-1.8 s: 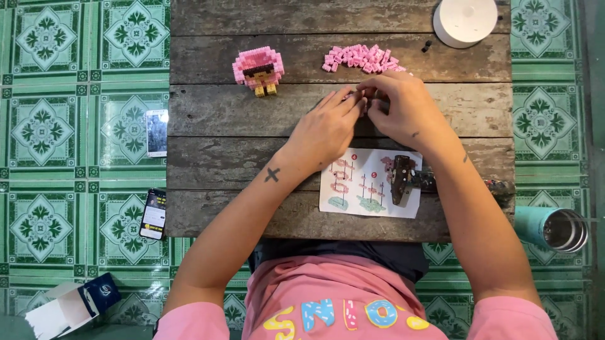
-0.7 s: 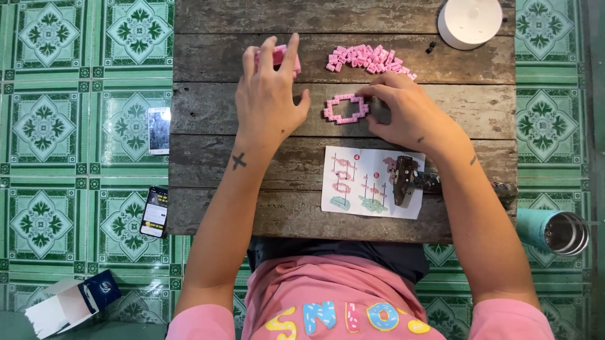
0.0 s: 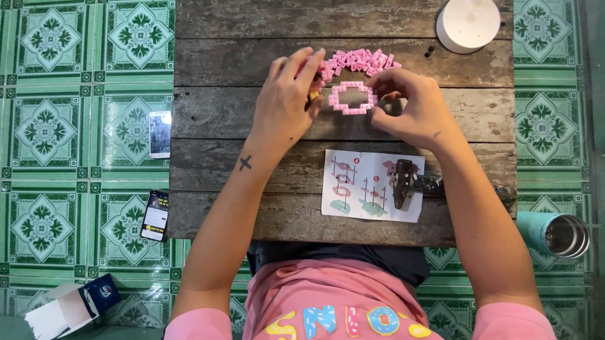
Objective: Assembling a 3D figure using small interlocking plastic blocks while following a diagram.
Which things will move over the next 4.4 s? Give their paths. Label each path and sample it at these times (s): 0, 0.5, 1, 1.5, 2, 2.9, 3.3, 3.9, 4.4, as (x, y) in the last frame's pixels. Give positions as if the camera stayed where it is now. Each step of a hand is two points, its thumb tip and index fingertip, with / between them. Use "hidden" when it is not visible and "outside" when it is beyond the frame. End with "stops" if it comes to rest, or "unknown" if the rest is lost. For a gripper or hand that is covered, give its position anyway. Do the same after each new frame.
pink block figure: (318, 76) (341, 85) (344, 91) (344, 93) (345, 92) (353, 82) stops
pink block ring: (353, 98) (360, 79) (346, 85) (346, 86) (347, 86) (352, 91) (351, 93) stops
left hand: (316, 97)/(322, 51) (346, 115)/(337, 50) (329, 104)/(331, 64) (325, 98)/(329, 68) (328, 97)/(331, 67) (343, 99)/(338, 69) (347, 112)/(335, 75) (352, 110)/(338, 82) (355, 103)/(334, 88)
right hand: (375, 113)/(368, 88) (379, 97)/(379, 68) (369, 100)/(364, 73) (367, 106)/(363, 77) (366, 104)/(365, 75) (369, 106)/(369, 71) (367, 110)/(367, 73) (364, 107)/(368, 76) (364, 104)/(366, 75)

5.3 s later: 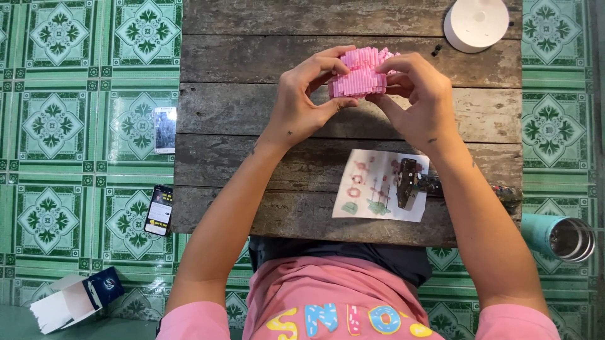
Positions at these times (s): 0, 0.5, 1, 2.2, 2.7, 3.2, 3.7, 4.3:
pink block figure: (359, 76) (360, 76) (359, 76) (354, 100) (351, 103) (350, 102) (362, 87) (312, 70)
pink block ring: (359, 92) (360, 92) (360, 93) (353, 82) (350, 84) (349, 82) (362, 67) (313, 57)
left hand: (357, 107)/(348, 75) (357, 110)/(352, 79) (357, 109)/(353, 74) (334, 69)/(351, 87) (332, 67)/(338, 91) (328, 64)/(339, 94) (358, 121)/(356, 62) (311, 87)/(305, 61)
right hand: (369, 97)/(379, 72) (369, 97)/(383, 81) (372, 99)/(381, 75) (362, 115)/(364, 74) (353, 115)/(364, 78) (354, 108)/(367, 77) (363, 110)/(383, 63) (361, 134)/(366, 117)

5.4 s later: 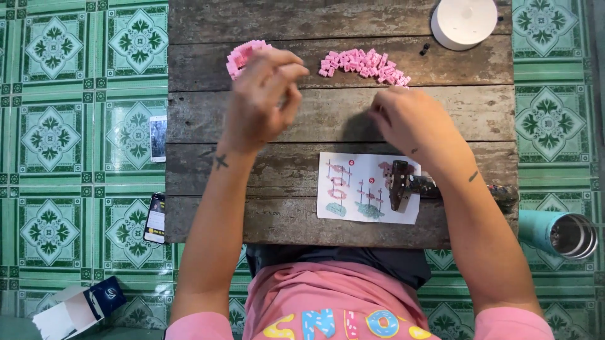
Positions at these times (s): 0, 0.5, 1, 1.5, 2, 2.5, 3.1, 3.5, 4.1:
small pink brick: hidden (328, 66) (328, 76) (335, 98) (336, 148) (336, 198) (337, 203) stops
small pink brick: hidden hidden hidden (391, 90) (388, 96) (354, 197) (342, 203) stops
left hand: (292, 73)/(305, 70) (324, 87)/(332, 69) (331, 97)/(326, 97) (327, 102)/(337, 102) (321, 155)/(326, 147) (334, 202)/(339, 200) (336, 205)/(336, 198) stops
right hand: (374, 114)/(381, 112) (392, 93)/(392, 81) (389, 95)/(386, 82) (396, 91)/(390, 85) (396, 106)/(391, 95) (361, 203)/(358, 200) (352, 204)/(349, 208) stops

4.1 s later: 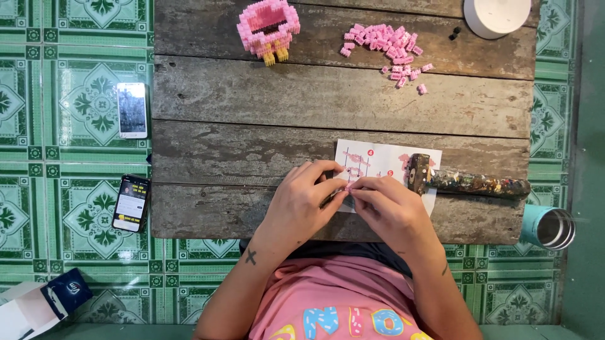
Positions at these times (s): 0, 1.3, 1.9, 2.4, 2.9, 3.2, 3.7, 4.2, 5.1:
small pink brick: hidden hidden (381, 114) (387, 173) (361, 185) (355, 187) (352, 187) (350, 185) (344, 182)
small pink brick: hidden hidden hidden (379, 112) (379, 112) (379, 112) (379, 112) (379, 112) (352, 170)
right hand: (358, 191)/(355, 190) (402, 76)/(399, 69) (393, 121)/(384, 114) (396, 182)/(387, 175) (369, 188)/(367, 188) (364, 188)/(361, 192) (361, 190)/(357, 192) (366, 183)/(363, 183) (364, 168)/(368, 170)

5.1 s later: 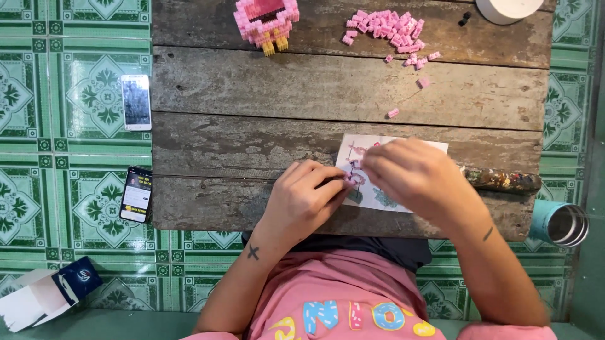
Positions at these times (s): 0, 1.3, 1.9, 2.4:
right hand: (369, 162)/(373, 164) (359, 170)/(356, 173) (356, 172)/(357, 176) (399, 119)/(392, 117)

